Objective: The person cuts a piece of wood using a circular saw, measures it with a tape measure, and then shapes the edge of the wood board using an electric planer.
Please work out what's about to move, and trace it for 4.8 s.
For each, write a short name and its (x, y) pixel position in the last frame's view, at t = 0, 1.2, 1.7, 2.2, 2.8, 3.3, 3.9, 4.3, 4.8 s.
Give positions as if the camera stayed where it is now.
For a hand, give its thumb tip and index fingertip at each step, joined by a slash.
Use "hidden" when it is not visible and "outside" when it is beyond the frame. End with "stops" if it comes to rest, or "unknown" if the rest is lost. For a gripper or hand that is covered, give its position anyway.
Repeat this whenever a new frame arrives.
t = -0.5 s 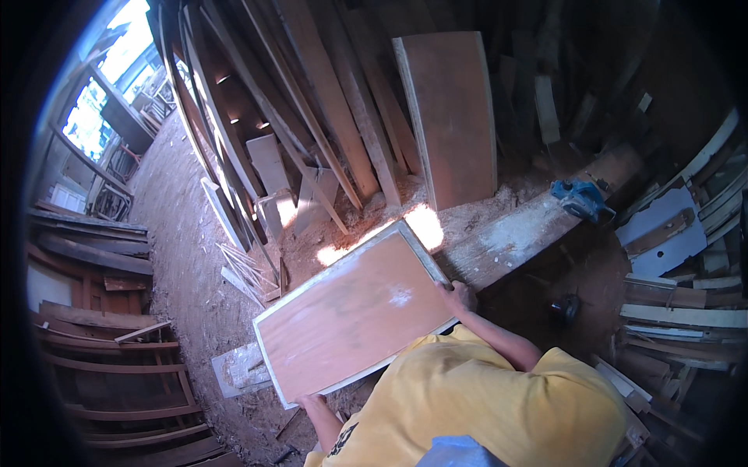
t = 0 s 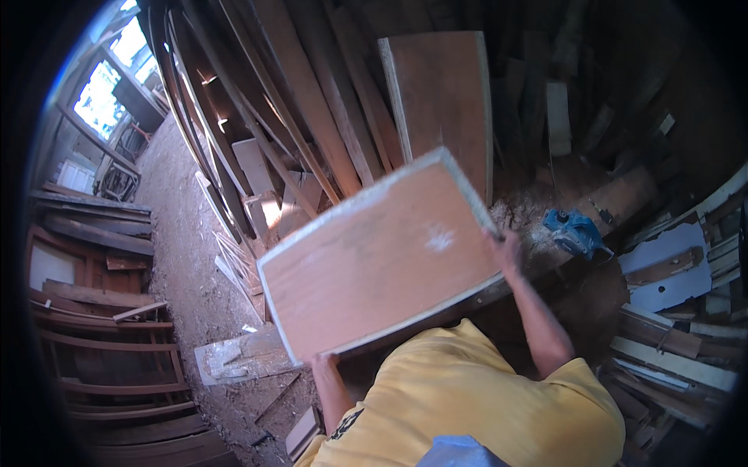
reddish-brown wooden panel with pale edging: (376, 259) (451, 153) stops
left hand: (301, 340)/(310, 328) (381, 427)/(387, 429) (409, 418)/(414, 418) (370, 446)/(373, 444) (344, 451)/(349, 448) (311, 462)/(317, 460) (282, 463)/(286, 462) (250, 466)/(254, 465) (237, 448)/(242, 448)
right hand: (484, 232)/(498, 242) (435, 260)/(427, 247) (385, 299)/(374, 289) (361, 321)/(353, 298) (263, 333)/(253, 323) (229, 362)/(221, 348) (232, 370)/(228, 355) (220, 385)/(219, 370) (209, 379)/(207, 365)

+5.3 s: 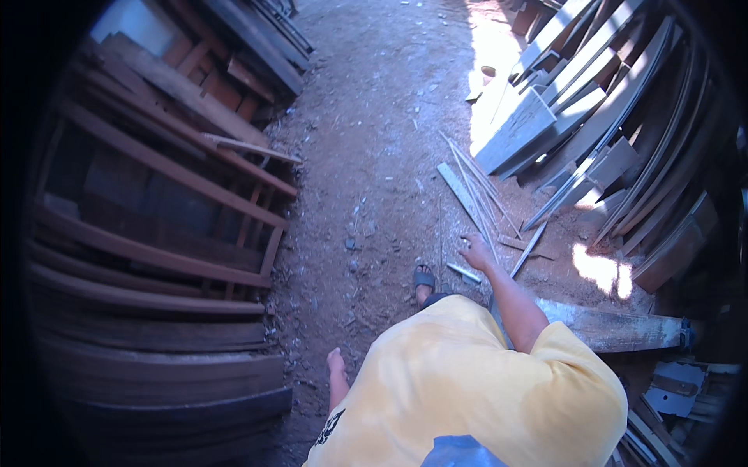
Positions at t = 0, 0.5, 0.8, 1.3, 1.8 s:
left hand: (341, 345)/(342, 346) (348, 260)/(347, 267) (318, 183)/(315, 189) (328, 76)/(328, 80) (330, 66)/(327, 71)
right hand: (460, 250)/(464, 236) (417, 135)/(419, 132) (468, 189)/(472, 193) (407, 92)/(407, 103) (386, 3)/(388, 6)

